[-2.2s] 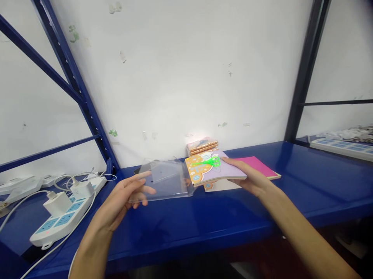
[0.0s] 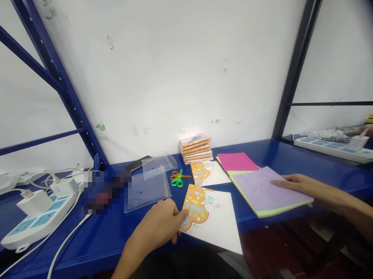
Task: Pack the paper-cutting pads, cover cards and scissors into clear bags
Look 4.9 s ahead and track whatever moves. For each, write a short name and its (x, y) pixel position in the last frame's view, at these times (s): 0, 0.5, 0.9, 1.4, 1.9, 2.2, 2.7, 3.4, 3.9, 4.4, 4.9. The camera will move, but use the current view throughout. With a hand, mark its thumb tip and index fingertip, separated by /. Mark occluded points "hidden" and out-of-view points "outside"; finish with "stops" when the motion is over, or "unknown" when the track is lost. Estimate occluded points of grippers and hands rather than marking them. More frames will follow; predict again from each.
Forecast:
left hand: (189, 210)/(176, 238) (187, 199)/(177, 229) (167, 180)/(161, 195) (170, 188)/(168, 198) stops
right hand: (269, 180)/(270, 187) (270, 166)/(274, 168) (218, 149)/(219, 161) (200, 166)/(212, 177) (199, 168)/(210, 179) (199, 168)/(210, 179) (199, 167)/(210, 179) (201, 167)/(211, 178) (200, 167)/(211, 179) (203, 167)/(202, 166) (206, 168)/(203, 168)

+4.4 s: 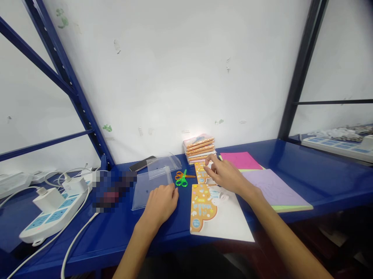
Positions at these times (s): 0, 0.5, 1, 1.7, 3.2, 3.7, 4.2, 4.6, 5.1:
purple-topped paper pad: (273, 190) (273, 190) (273, 190) (273, 190) hidden (280, 207) (308, 200) (278, 168) (283, 174)
left hand: (175, 188)/(173, 196) (175, 188)/(173, 197) (175, 188)/(173, 197) (175, 188)/(173, 197) (214, 205)/(212, 233) (275, 213)/(285, 216) (311, 226)/(296, 215) (262, 178)/(251, 166) (263, 184)/(257, 173)

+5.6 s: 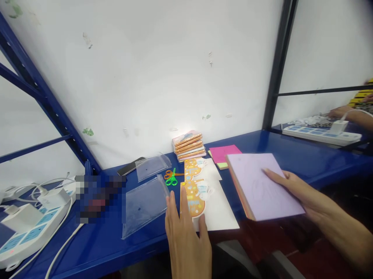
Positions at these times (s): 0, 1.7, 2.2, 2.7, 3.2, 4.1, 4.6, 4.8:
purple-topped paper pad: (263, 185) (226, 210) (215, 184) (216, 178) (219, 181) (118, 180) (126, 184) (130, 190)
orange rabbit cover card: (206, 204) (207, 208) (197, 180) (203, 177) (209, 177) (111, 162) (124, 166) (129, 170)
clear plastic bag: (145, 204) (145, 204) (145, 204) (145, 204) (145, 204) (141, 221) (189, 174) (199, 169)
right hand: (257, 177)/(262, 175) (218, 189)/(218, 175) (219, 169)/(216, 157) (214, 179)/(217, 166) (220, 169)/(215, 164) (164, 202)/(173, 197) (204, 146)/(206, 156) (218, 138)/(220, 148)

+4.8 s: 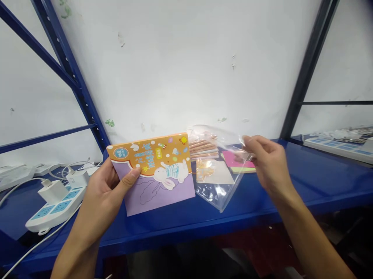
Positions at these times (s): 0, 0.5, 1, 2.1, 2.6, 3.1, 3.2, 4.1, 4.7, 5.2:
purple-topped paper pad: (155, 177) (166, 181) (176, 182) (181, 204) (181, 207) (178, 208) (177, 207) (176, 207) (176, 209) (174, 207)
orange rabbit cover card: (157, 158) (169, 165) (179, 169) (190, 191) (190, 193) (189, 192) (189, 192) (187, 191) stops
clear plastic bag: (219, 167) (241, 237) (235, 234) (232, 224) (230, 226) (229, 229) (230, 230) (232, 234) stops
left hand: (142, 167)/(137, 151) (157, 172)/(152, 158) (167, 174)/(164, 162) (180, 187)/(182, 176) (181, 187)/(183, 176) (180, 188)/(181, 177) (179, 189)/(180, 177) (177, 191)/(179, 178) (175, 192)/(179, 177) (175, 188)/(177, 177)
right hand: (243, 138)/(242, 149) (221, 178)/(225, 184) (217, 179)/(221, 187) (206, 173)/(206, 178) (209, 183)/(204, 179) (213, 188)/(207, 177) (213, 188)/(207, 177) (210, 187)/(206, 179) (210, 186)/(205, 178) (215, 191)/(207, 177)

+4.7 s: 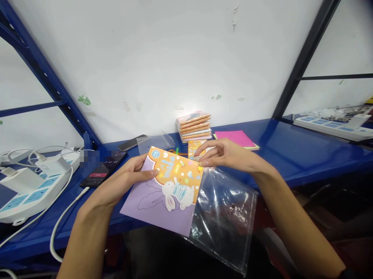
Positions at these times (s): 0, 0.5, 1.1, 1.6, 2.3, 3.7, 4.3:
clear plastic bag: (223, 218) (225, 219) (228, 218) (227, 217) (227, 217) (224, 202) (225, 204)
right hand: (200, 167)/(195, 159) (205, 172)/(197, 158) (208, 171)/(198, 159) (207, 172)/(198, 159) (206, 172)/(197, 159) (205, 167)/(201, 158) (205, 167)/(201, 157)

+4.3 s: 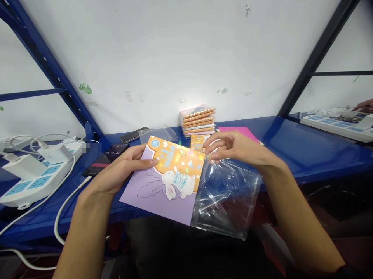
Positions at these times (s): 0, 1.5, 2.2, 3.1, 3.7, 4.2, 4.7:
purple-topped paper pad: (164, 182) (168, 170) (167, 176) (168, 179) (169, 181) (174, 187) (172, 186)
orange rabbit cover card: (177, 164) (175, 155) (177, 159) (180, 162) (182, 166) (187, 170) (188, 167)
clear plastic bag: (227, 197) (226, 199) (227, 198) (232, 202) (228, 204) (224, 205) (222, 207)
left hand: (163, 162)/(168, 150) (161, 156)/(164, 142) (164, 161)/(168, 148) (164, 163)/(170, 148) (165, 164)/(171, 148) (174, 167)/(179, 157) (171, 157)/(180, 151)
right hand: (208, 160)/(204, 150) (210, 154)/(206, 146) (210, 154)/(207, 147) (209, 154)/(207, 150) (209, 158)/(201, 148) (203, 160)/(196, 150) (201, 174)/(204, 179)

